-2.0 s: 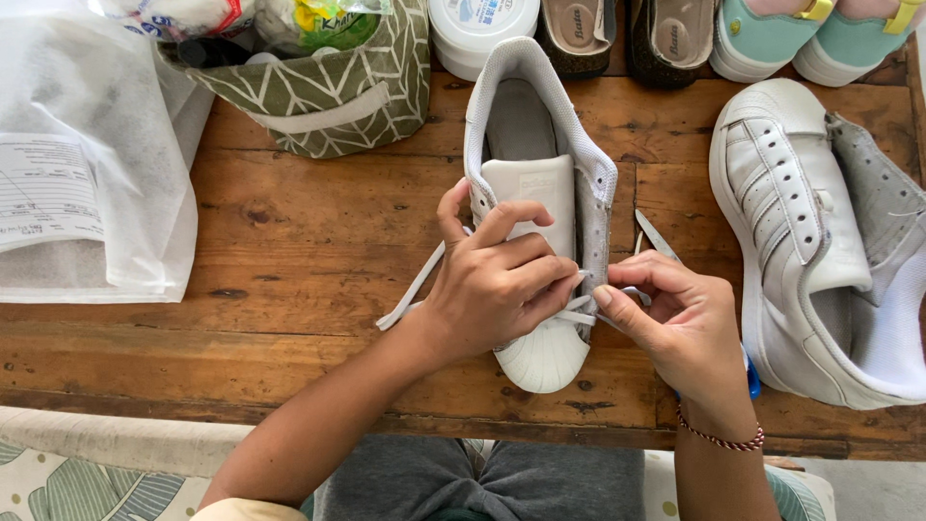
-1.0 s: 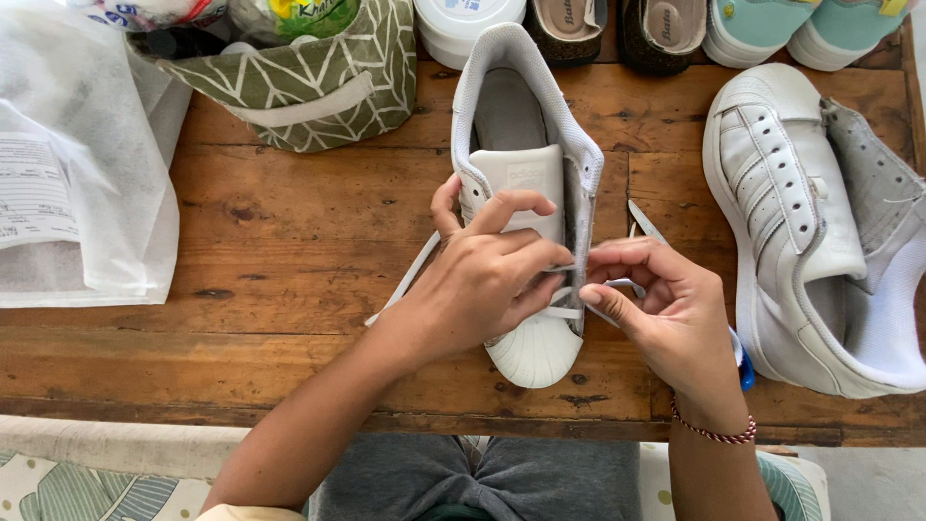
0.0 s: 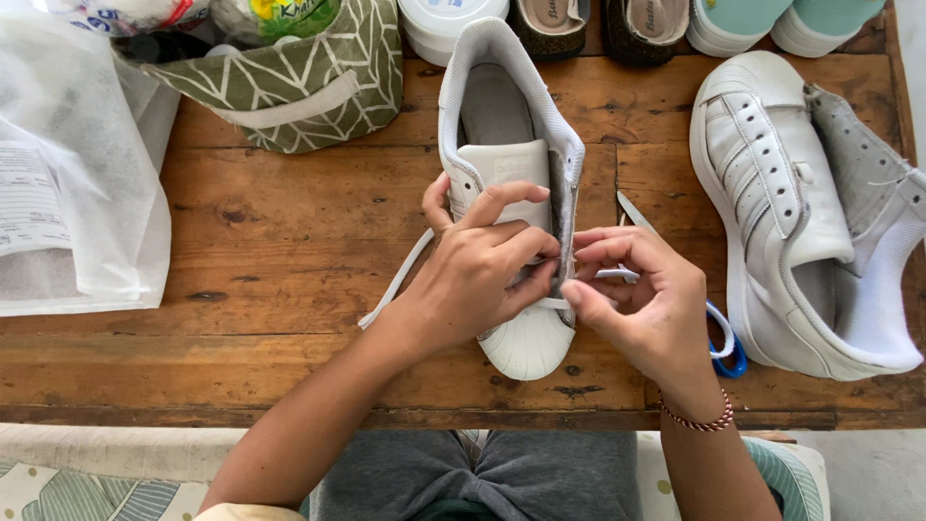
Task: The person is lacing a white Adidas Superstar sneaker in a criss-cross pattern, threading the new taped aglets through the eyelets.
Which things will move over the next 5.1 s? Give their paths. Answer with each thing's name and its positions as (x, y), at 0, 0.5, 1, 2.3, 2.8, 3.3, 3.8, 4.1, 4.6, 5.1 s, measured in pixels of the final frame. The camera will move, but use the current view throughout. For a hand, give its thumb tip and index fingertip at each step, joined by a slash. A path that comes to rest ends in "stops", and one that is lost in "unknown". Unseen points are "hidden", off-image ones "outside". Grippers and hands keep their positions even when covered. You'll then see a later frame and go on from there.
white shoelace: (557, 298) (560, 295) (555, 292) (571, 288) (570, 280) (571, 292) (564, 284) (565, 288) (568, 289) (570, 297)
left hand: (555, 261)/(542, 262) (567, 256)/(559, 261) (549, 256)/(543, 258) (569, 267)/(556, 265) (564, 251)/(550, 259) (576, 285)/(566, 282) (561, 269)/(551, 272) (556, 253)/(539, 269) (567, 261)/(558, 266) (566, 257)/(558, 270)
right hand: (564, 283)/(576, 266) (568, 288)/(579, 259) (579, 275)/(577, 247) (578, 287)/(579, 254) (576, 270)/(587, 254) (591, 279)/(588, 279) (568, 281)/(586, 252) (583, 269)/(586, 245) (589, 276)/(592, 248) (590, 276)/(588, 246)

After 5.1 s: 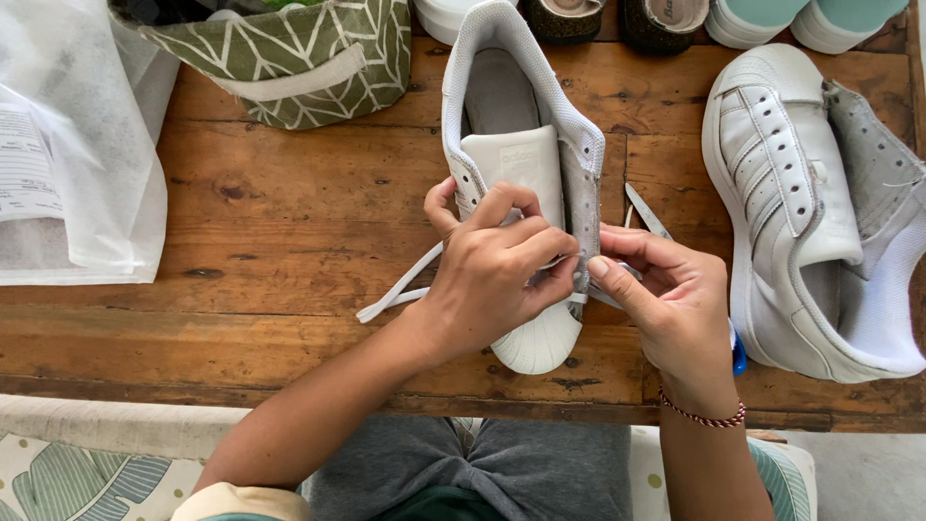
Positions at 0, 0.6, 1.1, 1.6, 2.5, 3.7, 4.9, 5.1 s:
white shoelace: (574, 287) (563, 282) (568, 284) (569, 285) (574, 290) (578, 279) (585, 267) (586, 267)
left hand: (572, 246)/(564, 259) (579, 260)/(566, 245) (574, 248)/(568, 252) (567, 250)/(561, 257) (583, 242)/(578, 255) (566, 250)/(562, 251) (556, 240)/(544, 256) (555, 240)/(544, 254)
right hand: (595, 267)/(595, 237) (594, 267)/(597, 238) (592, 268)/(596, 240) (591, 268)/(591, 239) (585, 274)/(594, 247) (601, 261)/(595, 235) (633, 234)/(638, 232) (652, 224)/(648, 230)

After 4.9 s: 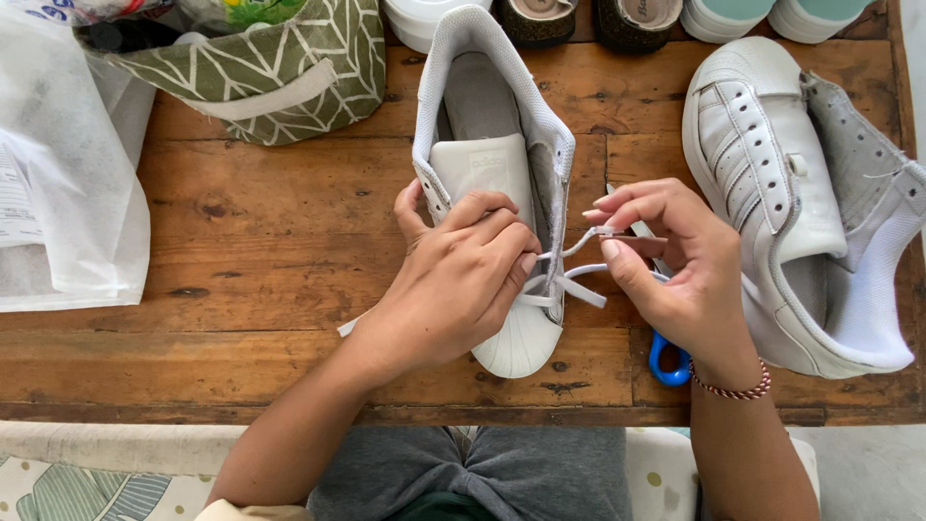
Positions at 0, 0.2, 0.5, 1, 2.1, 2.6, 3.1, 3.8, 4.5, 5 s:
white Adidas sneaker: (495, 191) (496, 190) (495, 190) (495, 190) (492, 198) (496, 201) (497, 208) (500, 213) (500, 214) (490, 216)
white shoelace: (564, 272) (567, 272) (565, 273) (566, 268) (601, 260) (598, 276) (561, 285) (571, 290) (565, 287) (559, 289)
left hand: (529, 249)/(520, 264) (529, 249)/(520, 263) (527, 249)/(524, 262) (532, 256)/(523, 263) (500, 254)/(528, 257) (491, 253)/(539, 235) (466, 232)/(464, 134) (498, 166)/(513, 136) (488, 162)/(521, 145) (468, 163)/(503, 145)
right hand: (608, 240)/(613, 237) (625, 229)/(623, 234) (630, 230)/(625, 232) (587, 235)/(580, 246) outside (843, 279)/(862, 167) (584, 263)/(589, 277) (576, 265)/(583, 257) (577, 279)/(582, 252) (576, 284)/(585, 298)

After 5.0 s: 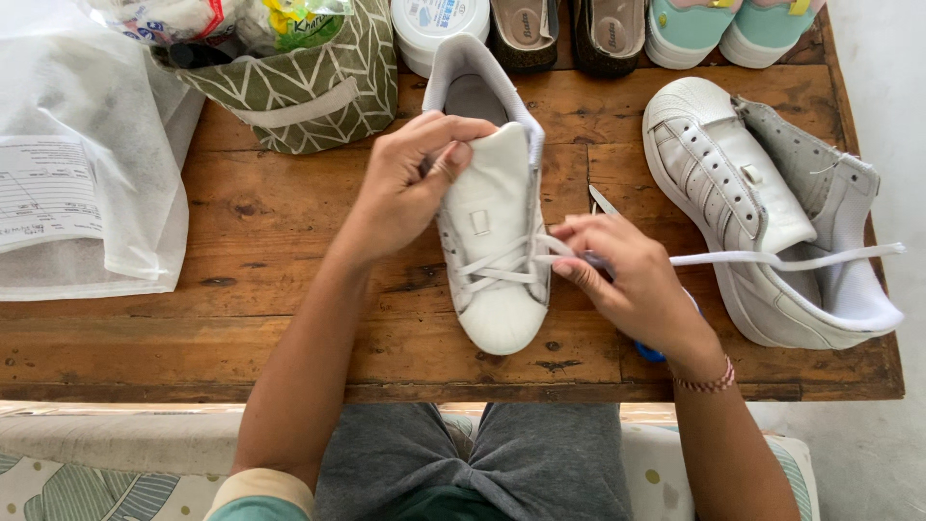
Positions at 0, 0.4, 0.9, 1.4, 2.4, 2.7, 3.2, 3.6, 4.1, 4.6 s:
white Adidas sneaker: (488, 197) (477, 202) (479, 221) stops
white shoelace: (547, 255) (567, 275) (566, 320) (481, 312) (465, 319) (483, 302) (492, 298) (485, 301) (484, 296) (488, 291)
roll of clear tape: hidden hidden hidden hidden outside outside outside outside outside (428, 505)
left hand: (469, 148)/(496, 133) (473, 157)/(493, 131) outside/(690, 485) (448, 398)/(450, 385) (519, 466)/(530, 451) (483, 435)/(491, 410) (293, 346)/(297, 326) (201, 497)/(143, 495) outside (353, 495)/(389, 504)
right hand: (562, 252)/(571, 269) (660, 300)/(660, 307) outside (645, 474)/(633, 457) (540, 472)/(542, 458) (547, 448)/(542, 442) (572, 335)/(569, 328) (577, 338)/(574, 334) (570, 346)/(568, 342) (547, 468)/(527, 439)

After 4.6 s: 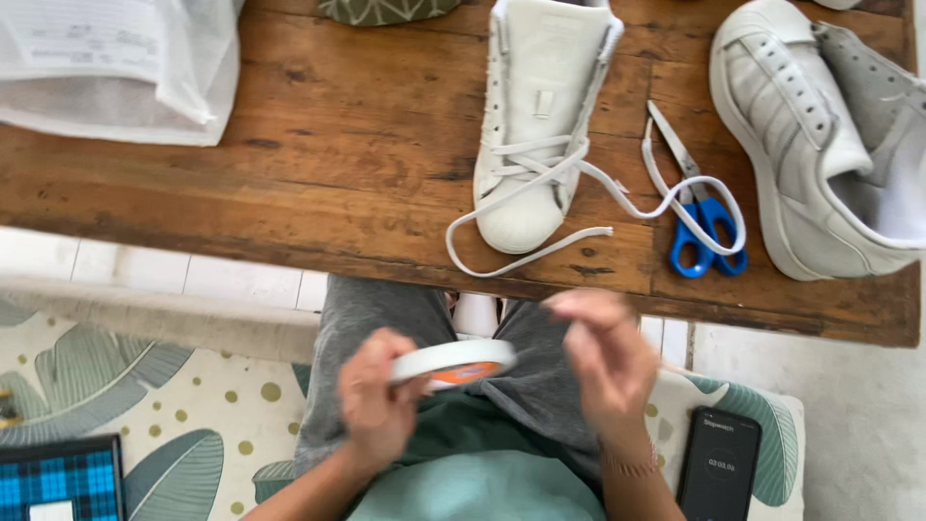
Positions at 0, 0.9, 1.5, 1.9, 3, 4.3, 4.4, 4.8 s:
roll of clear tape: (453, 365) (552, 360) (582, 371) (579, 427) (545, 407) (577, 389) (566, 408) (560, 415)
left hand: (379, 351)/(409, 370) (503, 371)/(543, 389) (595, 429)/(592, 409) (590, 503)/(580, 470) (555, 374)/(549, 337) (572, 426)/(562, 395) (571, 425)/(561, 391) (549, 408)/(550, 383)
right hand: (580, 332)/(561, 308) (575, 351)/(568, 303) (632, 315)/(626, 307) (622, 254)/(618, 241) (598, 268)/(595, 264) (592, 330)/(594, 317) (580, 320)/(577, 310) (563, 313)/(557, 308)

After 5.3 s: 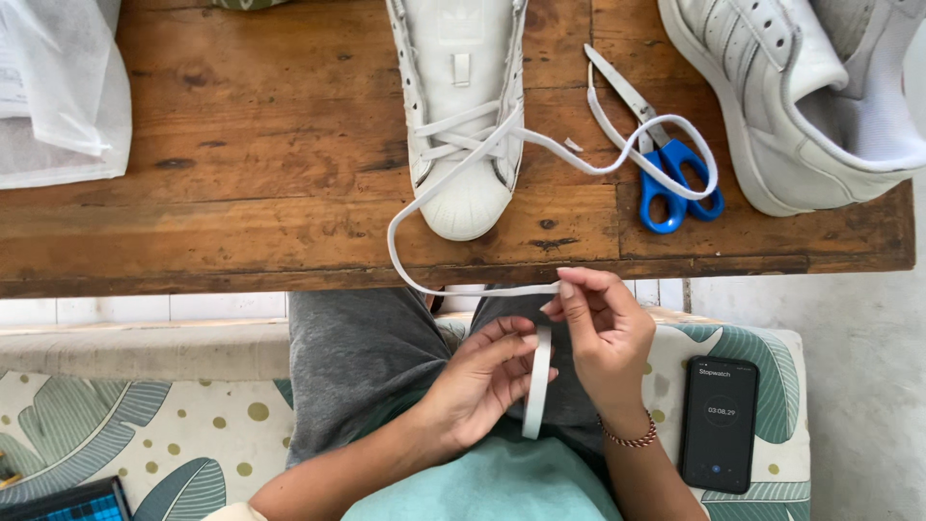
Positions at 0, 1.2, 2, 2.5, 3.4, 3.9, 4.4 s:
roll of clear tape: (537, 382) (552, 387) (558, 379) stops
left hand: (534, 341)/(528, 330) (544, 460)/(539, 420) (538, 338)/(541, 319) (556, 315)/(563, 292) (547, 321)/(545, 314) (550, 327)/(553, 317) (538, 317)/(539, 316)
right hand: (565, 286)/(559, 277) (549, 294)/(541, 284) (576, 305)/(569, 293) (573, 317)/(573, 301) (561, 323)/(558, 318) (570, 324)/(563, 316) (556, 328)/(561, 323)

